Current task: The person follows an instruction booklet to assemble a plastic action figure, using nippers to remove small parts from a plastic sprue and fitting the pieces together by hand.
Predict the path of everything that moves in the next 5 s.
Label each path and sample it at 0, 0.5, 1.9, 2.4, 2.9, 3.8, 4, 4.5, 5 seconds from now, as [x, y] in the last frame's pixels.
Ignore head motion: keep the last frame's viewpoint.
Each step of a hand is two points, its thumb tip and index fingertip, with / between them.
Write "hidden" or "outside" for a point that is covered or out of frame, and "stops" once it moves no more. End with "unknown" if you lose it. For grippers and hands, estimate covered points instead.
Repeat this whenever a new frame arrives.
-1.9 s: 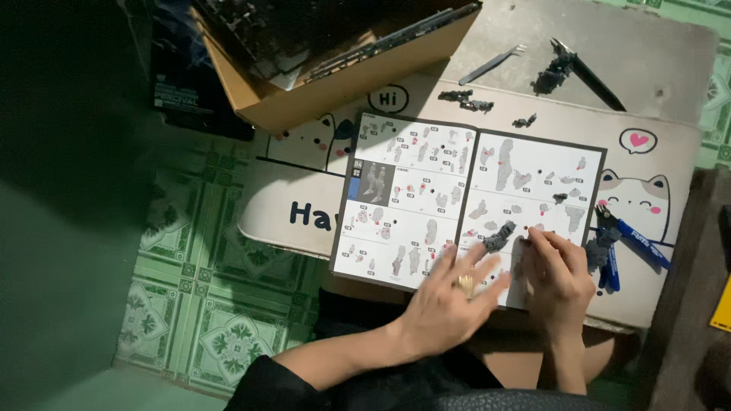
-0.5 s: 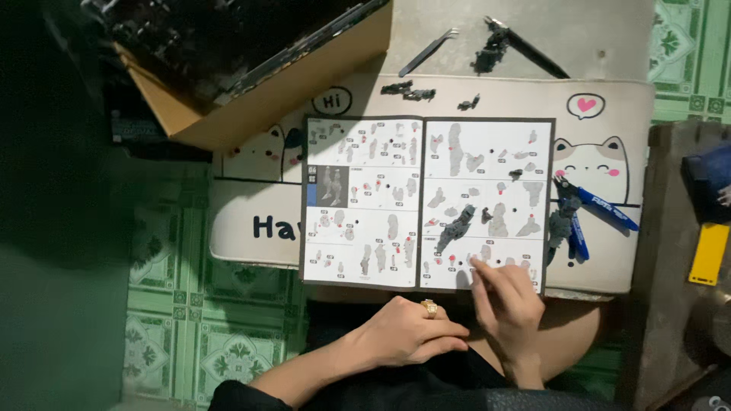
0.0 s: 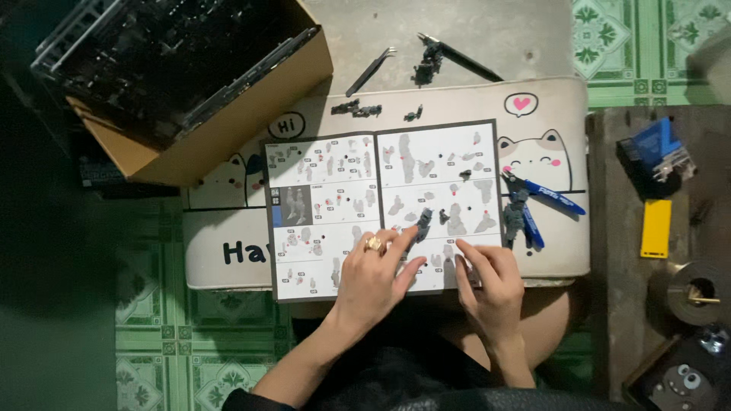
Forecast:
dark gray model leg, slim: [418, 232] [408, 225] [353, 210] [353, 203] [336, 201] [332, 201] stops
dark gray model leg, bulky: [514, 218] [514, 218] [375, 208] [378, 203] [356, 200] stops
left hand: [423, 259]/[413, 229] [409, 239]/[406, 220] [360, 219]/[346, 198] [384, 218]/[376, 195] [358, 216]/[348, 191] [350, 228]/[340, 203] stops
right hand: [460, 258]/[460, 242] [450, 244]/[449, 226] [385, 226]/[381, 214] [440, 201]/[453, 183] [442, 220]/[435, 206] [386, 200]/[380, 198] [389, 190]/[385, 186] [421, 151]/[416, 147] [460, 126]/[459, 123]

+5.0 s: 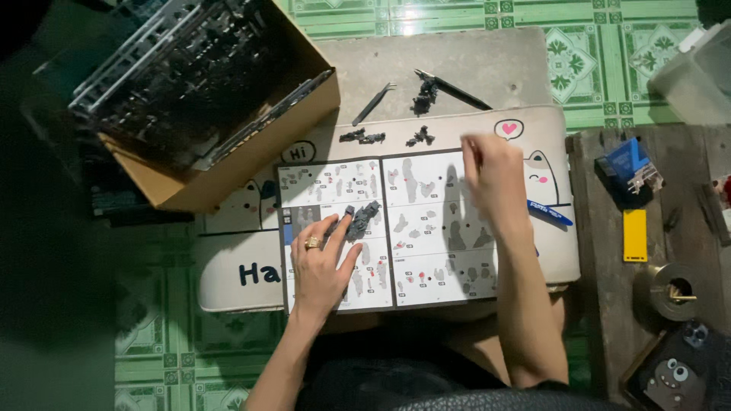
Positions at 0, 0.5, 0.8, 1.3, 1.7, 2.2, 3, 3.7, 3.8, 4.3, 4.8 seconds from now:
blue-handled nippers: [540, 213] [540, 213] [540, 213] [540, 213] [518, 218] [512, 213] stops
black plastic sprue: hidden hidden hidden hidden hidden hidden [196, 86] [194, 80] [192, 82] [234, 99] [271, 113]
left hand: [361, 246]/[349, 220] [362, 245]/[348, 218] [363, 244]/[349, 217] [362, 242]/[347, 215] [344, 249]/[334, 231] [244, 243]/[240, 231] [131, 135]/[89, 101] [117, 131]/[106, 115] [111, 127]/[86, 104] [183, 126]/[189, 116] [241, 157]/[233, 136]
right hand: [459, 150]/[458, 147] [441, 211]/[451, 191] [440, 212]/[454, 189] [447, 215]/[450, 199] [502, 231]/[520, 201] [511, 220]/[523, 199] [512, 218]/[527, 199] [511, 217]/[525, 196] [512, 217]/[526, 196] [511, 215]/[527, 196] [507, 219]/[524, 196]

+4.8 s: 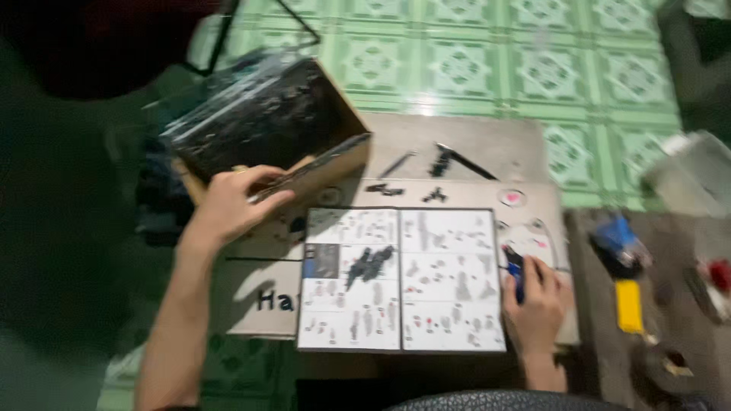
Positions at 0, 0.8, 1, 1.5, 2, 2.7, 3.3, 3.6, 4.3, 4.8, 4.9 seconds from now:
dark gray model leg, slim: [359, 266] [359, 266] [359, 266] [359, 266] [359, 266] [316, 252] [310, 254] stops
dark gray model leg, bulky: [377, 263] [377, 263] [377, 263] [377, 263] [377, 263] [331, 245] [326, 248] stops
blue-handled nippers: [516, 268] [520, 272] [520, 272] [520, 272] [520, 272] [520, 272] [520, 272] [525, 270] [509, 325] [534, 323] [541, 320]
gray plastic sprue, sparse: hidden outside outside outside outside [432, 312] [409, 298] [418, 293] [434, 292] [453, 317] [461, 315]
gray plastic sprue, dense: hidden outside outside outside outside [429, 317] [412, 302] [420, 298] stops
left hand: [288, 195]/[283, 178] [266, 199]/[268, 188] [270, 197]/[270, 189] [257, 185]/[254, 167] [387, 288]/[381, 250] [336, 263]/[340, 250] [363, 284]/[367, 291] [371, 279]/[352, 246] [370, 287]/[364, 272] [378, 291]/[383, 281] [383, 292]/[390, 283]
right hand: [510, 277]/[526, 257] [609, 329]/[623, 305] outside unknown

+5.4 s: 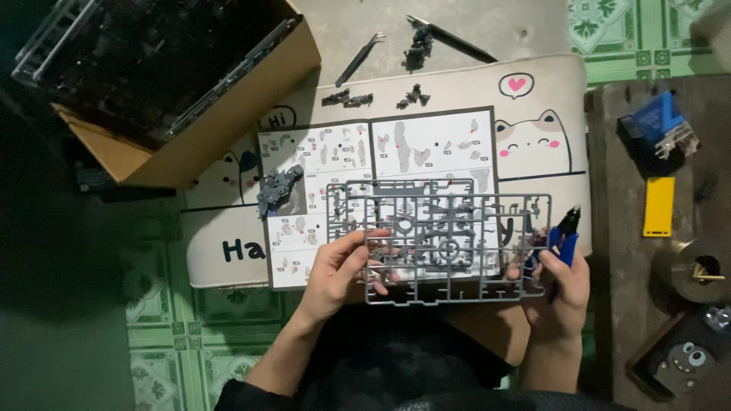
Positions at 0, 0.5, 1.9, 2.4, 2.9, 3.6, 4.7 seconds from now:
blue-handled nippers: [563, 240] [567, 242] [548, 244] [545, 246] [529, 250] [483, 240] [466, 311]
gray plastic sprue, sparse: [455, 249] [454, 251] [433, 245] [426, 246] [407, 238] [368, 230] [391, 234]
left hand: [365, 251]/[387, 233] [360, 249]/[386, 235] [340, 247]/[354, 225] [331, 244]/[347, 223] [276, 243]/[326, 217] [412, 279]/[420, 252] [422, 302]/[421, 278]
right hand: [538, 252]/[539, 238] [543, 257]/[538, 240] [532, 265]/[523, 233] [530, 266]/[524, 232] [506, 271]/[508, 238] [455, 270]/[459, 240] [448, 311]/[455, 279]

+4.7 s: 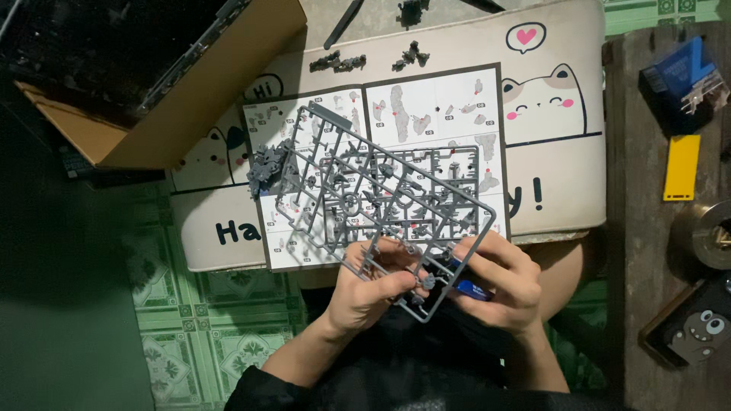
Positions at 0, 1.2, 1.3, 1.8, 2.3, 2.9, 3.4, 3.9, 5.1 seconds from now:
blue-handled nippers: [466, 287] [462, 283] [462, 284] [456, 284] [440, 274] [443, 269] [451, 261] stops
gray plastic sprue, sparse: [383, 209] [404, 213] [403, 213] [362, 202] [365, 212] [361, 218] [365, 227] [368, 230] [362, 230]
left hand: [418, 280]/[416, 255] [422, 284]/[424, 261] [424, 285]/[425, 259] [417, 265]/[408, 239] [405, 244]/[406, 224] [399, 255]/[408, 212] [419, 267]/[413, 213] [418, 268]/[408, 218] [422, 273]/[410, 221]
right hand: [446, 289]/[453, 254] [454, 308]/[450, 265] [450, 307]/[449, 265] [439, 293]/[445, 248] [422, 257]/[444, 245] [433, 278]/[451, 249] [439, 268]/[457, 252] [434, 276]/[458, 254] [440, 284]/[458, 252]

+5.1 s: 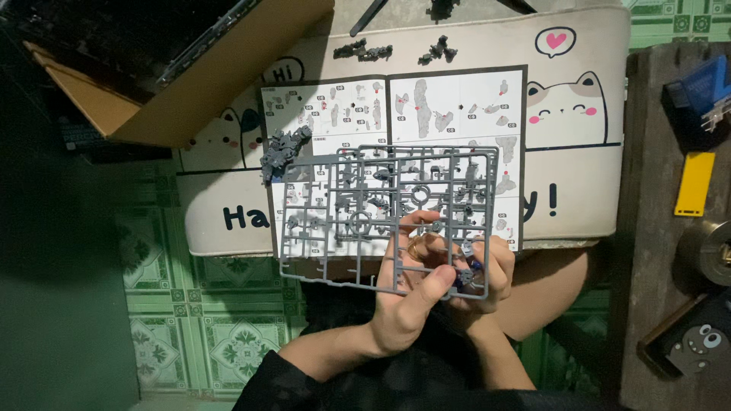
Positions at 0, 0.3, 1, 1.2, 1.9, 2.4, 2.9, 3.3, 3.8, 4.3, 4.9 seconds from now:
blue-handled nippers: [473, 264] [473, 264] [498, 270] [512, 293] [523, 271] [536, 265] [530, 253] [533, 240] [528, 231] [514, 243] [535, 289]
gray plastic sprue, sparse: [386, 224] [384, 224] [352, 218] [328, 238] [340, 223] [283, 227] [306, 181] [298, 164] [328, 125] [453, 173] [532, 180]
left hand: [449, 271]/[434, 218] [449, 272]/[433, 221] [438, 266]/[428, 211] [437, 266]/[427, 221] [420, 267]/[418, 217] [376, 244]/[377, 205] [403, 244]/[394, 197] [403, 229]/[385, 194] [405, 218]/[400, 203] [422, 266]/[426, 225] [430, 282]/[437, 259]
right hand: [459, 283]/[478, 252] [463, 262]/[474, 251] [480, 268]/[490, 231] [487, 299]/[490, 254] [510, 279]/[499, 254] [520, 268]/[506, 251] [510, 252]/[499, 243] [515, 237]/[502, 228] [506, 225]/[496, 215] [493, 243]/[485, 240] [516, 277]/[512, 265]

